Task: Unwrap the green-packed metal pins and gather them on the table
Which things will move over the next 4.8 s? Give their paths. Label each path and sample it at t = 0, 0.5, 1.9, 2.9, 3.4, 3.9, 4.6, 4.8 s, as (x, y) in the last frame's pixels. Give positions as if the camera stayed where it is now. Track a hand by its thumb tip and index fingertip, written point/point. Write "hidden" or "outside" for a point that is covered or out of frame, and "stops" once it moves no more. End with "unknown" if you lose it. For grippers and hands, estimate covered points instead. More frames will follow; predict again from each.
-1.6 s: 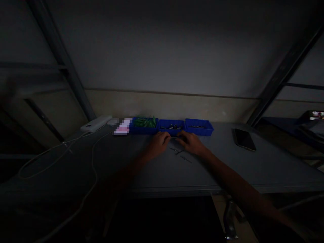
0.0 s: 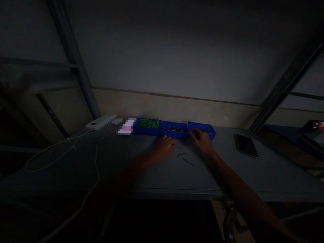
thin metal pin: (181, 154) (181, 154) (181, 154) (175, 142) (176, 141) hidden hidden hidden
thin metal pin: (188, 162) (188, 162) (188, 162) (188, 162) (188, 162) (188, 162) (174, 140) (175, 140)
left hand: (175, 145)/(175, 149) (173, 139)/(174, 143) (181, 158)/(178, 155) (171, 139)/(170, 143) (172, 139)/(171, 142) (185, 163)/(186, 161) (171, 140)/(171, 145) (173, 139)/(173, 141)
right hand: (190, 133)/(190, 132) (179, 144)/(177, 143) (199, 126)/(201, 128) (180, 144)/(178, 144) (179, 143)/(178, 143) (200, 127)/(206, 123) (177, 143)/(176, 144) (178, 142)/(177, 144)

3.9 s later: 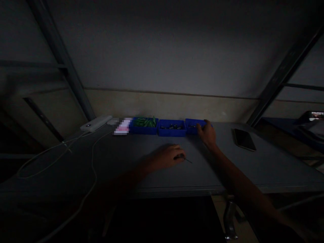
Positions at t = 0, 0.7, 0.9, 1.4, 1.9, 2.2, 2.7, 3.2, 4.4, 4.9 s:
blue plastic bin: (196, 127) (196, 127) (196, 127) (196, 127) (196, 127) (198, 127) (203, 126) (204, 126) (200, 122) (200, 121)
thin metal pin: (187, 159) (172, 138) (173, 138) (174, 138) (175, 135) hidden hidden hidden hidden hidden
left hand: (184, 160)/(185, 159) (169, 138)/(169, 143) (171, 138)/(171, 139) (170, 137)/(170, 139) (171, 136)/(171, 140) (171, 141)/(172, 143) (176, 138)/(174, 129) (171, 132)/(170, 134) (165, 133)/(165, 132) (165, 134)/(165, 133)
right hand: (198, 124)/(204, 120) (176, 141)/(175, 142) (176, 139)/(176, 141) (176, 140)/(176, 142) (178, 137)/(177, 138) (195, 126)/(203, 123) (202, 125)/(205, 131) (208, 128)/(216, 128) (203, 127)/(207, 122) (202, 130)/(207, 121)

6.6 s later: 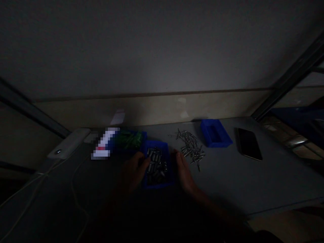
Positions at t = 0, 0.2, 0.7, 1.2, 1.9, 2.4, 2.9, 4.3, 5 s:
blue plastic bin: (157, 164) (158, 164) (164, 156) (164, 151) (163, 148) (164, 146) (167, 146) (165, 147) (150, 134)
left hand: (149, 158)/(145, 164) (152, 156)/(148, 162) (162, 148)/(159, 148) (165, 144)/(164, 140) (167, 155)/(158, 141) (167, 160)/(163, 148) (169, 164)/(169, 151) (165, 164)/(167, 154) (154, 156)/(147, 142)
right hand: (177, 152)/(170, 150) (176, 152)/(172, 146) (177, 148)/(168, 146) (181, 148)/(173, 144) (178, 151)/(172, 145) (179, 152)/(174, 144) (176, 152)/(172, 144) (170, 156)/(172, 145) (179, 152)/(176, 144)

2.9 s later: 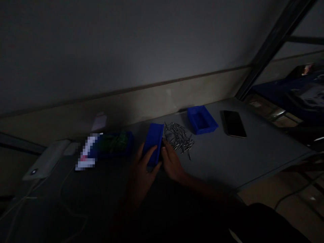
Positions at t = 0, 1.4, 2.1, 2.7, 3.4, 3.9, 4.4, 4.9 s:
blue plastic bin: (202, 119) (202, 119) (202, 119) (202, 119) (202, 119) (202, 119) (202, 119) (194, 114)
blue plastic bin: (153, 143) (151, 144) (130, 135) (146, 129) (169, 100) (160, 117) (156, 122) (156, 122)
left hand: (157, 160)/(156, 147) (154, 162)/(154, 151) (138, 157)/(128, 145) (120, 127)/(130, 124) (167, 117)/(167, 116) (182, 136)/(178, 127) (177, 142)/(173, 138) (162, 151)/(158, 143)
right hand: (162, 147)/(160, 139) (158, 152)/(160, 140) (166, 147)/(163, 139) (167, 114)/(166, 112) (185, 108)/(185, 106) (176, 116)/(176, 114) unknown

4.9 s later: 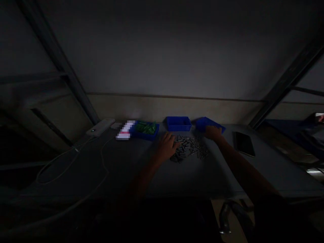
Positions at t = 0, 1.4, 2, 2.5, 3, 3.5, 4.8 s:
blue plastic bin: (209, 126) (201, 124) stops
blue plastic bin: (145, 130) (153, 131) (155, 132) (155, 129) (170, 132) hidden (150, 125)
bunch of green-wrapped pins: (145, 128) (154, 128) (156, 128) (155, 125) (180, 140) (177, 140) (185, 149)
left hand: (178, 143)/(175, 138) (152, 133)/(147, 127) (153, 138)/(142, 124) (152, 137)/(143, 119) (171, 140)/(181, 124) unknown
right hand: (204, 133)/(205, 132) (185, 129)/(186, 121) (178, 132)/(180, 126) (183, 131)/(183, 128) (188, 128)/(188, 128) (192, 129)/(191, 129) (150, 145)/(155, 137)

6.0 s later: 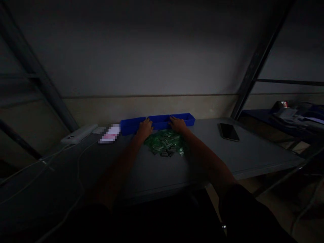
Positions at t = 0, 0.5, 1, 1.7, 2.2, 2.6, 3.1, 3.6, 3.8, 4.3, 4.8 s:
blue plastic bin: (184, 120) (184, 121) (185, 121) (185, 122) (188, 127) stops
blue plastic bin: (159, 122) (159, 123) (160, 123) (161, 123) (161, 127) stops
blue plastic bin: (133, 126) (132, 126) (133, 126) (133, 126) (130, 132) (129, 133) (130, 133) (128, 134) (129, 133) stops
left hand: (153, 127)/(153, 124) (152, 127)/(151, 128) (153, 125)/(152, 125) (154, 127)/(151, 127) (153, 133)/(151, 132) (153, 131)/(152, 129) (155, 143)/(152, 141) (142, 129)/(143, 125) (142, 131)/(142, 123) (151, 134)/(148, 126) (153, 135)/(150, 128)
right hand: (169, 123)/(169, 117) (171, 125)/(169, 120) (172, 123)/(171, 118) (175, 126)/(170, 118) (178, 132)/(172, 124) (177, 134)/(172, 126) (156, 125)/(157, 121) (175, 121)/(178, 120) (172, 123)/(178, 125) (170, 126)/(175, 126) (171, 127)/(176, 126)

